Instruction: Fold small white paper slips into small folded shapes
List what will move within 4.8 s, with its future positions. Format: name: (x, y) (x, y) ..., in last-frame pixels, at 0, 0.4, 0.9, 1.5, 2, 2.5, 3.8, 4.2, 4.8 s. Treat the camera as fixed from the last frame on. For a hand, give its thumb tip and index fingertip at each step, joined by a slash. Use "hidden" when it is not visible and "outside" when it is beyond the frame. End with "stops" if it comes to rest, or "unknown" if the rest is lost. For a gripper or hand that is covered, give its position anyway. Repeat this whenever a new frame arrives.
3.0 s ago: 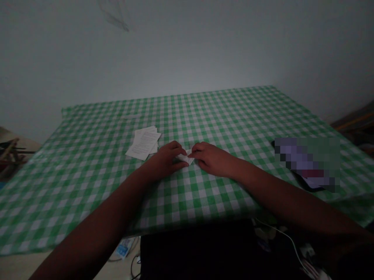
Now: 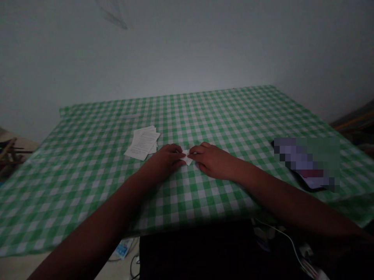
left hand: (184, 163)/(187, 159) (184, 160)/(188, 159) (184, 159)/(188, 159) (184, 160)/(188, 159) (184, 160)/(188, 158) (184, 160)/(188, 159) (179, 157)/(187, 158) (174, 158)/(187, 158) (186, 163)/(186, 157)
right hand: (198, 163)/(187, 158) (200, 159)/(186, 158) (199, 158)/(187, 157) (198, 158)/(187, 159) (198, 157)/(187, 156) (197, 160)/(187, 157) (189, 164)/(187, 158) (190, 163)/(187, 157) (193, 160)/(188, 157)

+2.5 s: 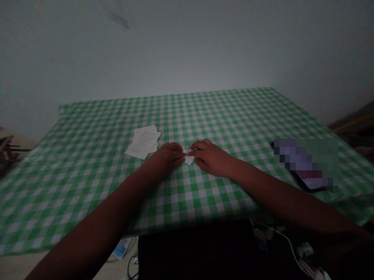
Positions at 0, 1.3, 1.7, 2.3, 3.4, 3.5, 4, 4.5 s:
small folded white paper slip: (189, 158) (187, 157) (187, 158) (188, 158) (186, 158) (187, 156) (192, 163) (193, 164)
left hand: (185, 159)/(189, 159) (180, 157)/(188, 158) (175, 157)/(187, 157) (186, 163)/(187, 157) (176, 159)/(186, 157) (178, 160)/(186, 158) (186, 168)/(192, 168) (187, 168)/(194, 166)
right hand: (197, 160)/(187, 157) (189, 164)/(188, 157) (190, 163)/(187, 157) (193, 160)/(189, 157) (190, 164)/(186, 155) (193, 160)/(190, 151) (195, 153)/(200, 152) (196, 161)/(201, 161)

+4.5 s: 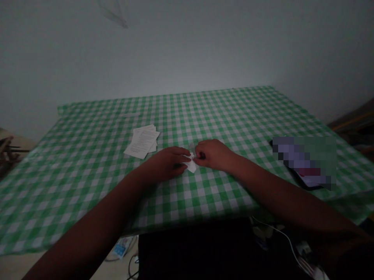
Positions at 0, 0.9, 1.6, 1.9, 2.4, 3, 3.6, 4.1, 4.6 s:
left hand: (186, 168)/(193, 165) (188, 166)/(193, 164) (188, 164)/(192, 164) (188, 164)/(192, 165) (185, 159)/(192, 158) stops
right hand: (195, 161)/(199, 160) (197, 167)/(203, 166) (195, 164)/(201, 164) (194, 154)/(199, 155) (195, 163)/(200, 164) (192, 159)/(197, 159) (187, 159)/(195, 158) stops

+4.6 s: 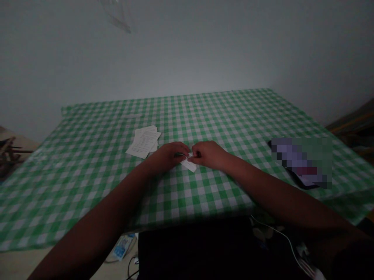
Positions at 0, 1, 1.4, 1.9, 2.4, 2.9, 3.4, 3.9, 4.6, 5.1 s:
left hand: (186, 157)/(190, 158) (187, 158)/(190, 158) (187, 158)/(190, 160) (187, 159)/(190, 160) (187, 160)/(191, 162) (186, 160)/(190, 162) (187, 160)/(189, 162) (185, 166)/(197, 168) stops
right hand: (189, 159)/(197, 159) (189, 159)/(196, 159) (189, 159)/(197, 159) (197, 152)/(192, 155) (195, 161)/(192, 158) (194, 157)/(197, 157) (196, 162)/(200, 161) (201, 152)/(199, 154) (198, 162)/(200, 161) (195, 154)/(198, 155)

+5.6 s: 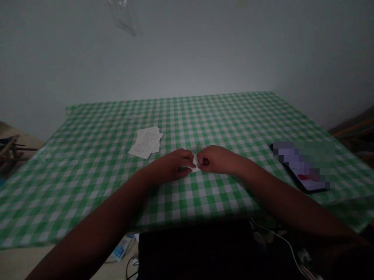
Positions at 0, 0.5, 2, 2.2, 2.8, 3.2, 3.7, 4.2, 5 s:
small folded white paper slip: (195, 164) (195, 164) (188, 158) stops
left hand: (190, 172)/(198, 171) (191, 172)/(197, 171) (183, 164)/(187, 160) (183, 164)/(187, 160) (184, 165)/(188, 159) (184, 165)/(189, 158) (185, 162)/(188, 158) (178, 164)/(187, 160) (178, 162)/(185, 161)
right hand: (202, 168)/(204, 168) (196, 155)/(199, 156) (194, 163)/(189, 159) (193, 163)/(189, 159) (193, 163)/(190, 159) stops

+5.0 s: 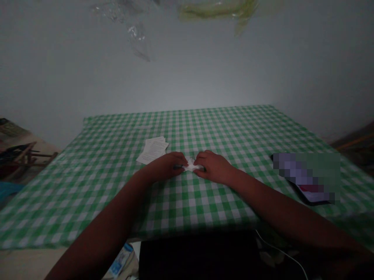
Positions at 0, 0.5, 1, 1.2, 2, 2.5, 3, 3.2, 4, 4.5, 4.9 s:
left hand: (183, 170)/(189, 169) (186, 168)/(189, 169) (186, 167)/(188, 170) (186, 167)/(189, 170) (187, 167)/(190, 168) (187, 169)/(188, 168) (182, 169)/(185, 168) (182, 171)/(183, 170) (182, 174)/(187, 167) (190, 167)/(188, 169) (187, 161)/(183, 163)
right hand: (194, 172)/(195, 168) (192, 172)/(194, 166) (192, 172)/(194, 166) (192, 172)/(194, 166) (192, 171)/(192, 167) (190, 174)/(192, 167) (195, 170)/(193, 167) (197, 169)/(195, 169) (192, 172)/(191, 173) (192, 165)/(195, 166) (196, 163)/(192, 161)

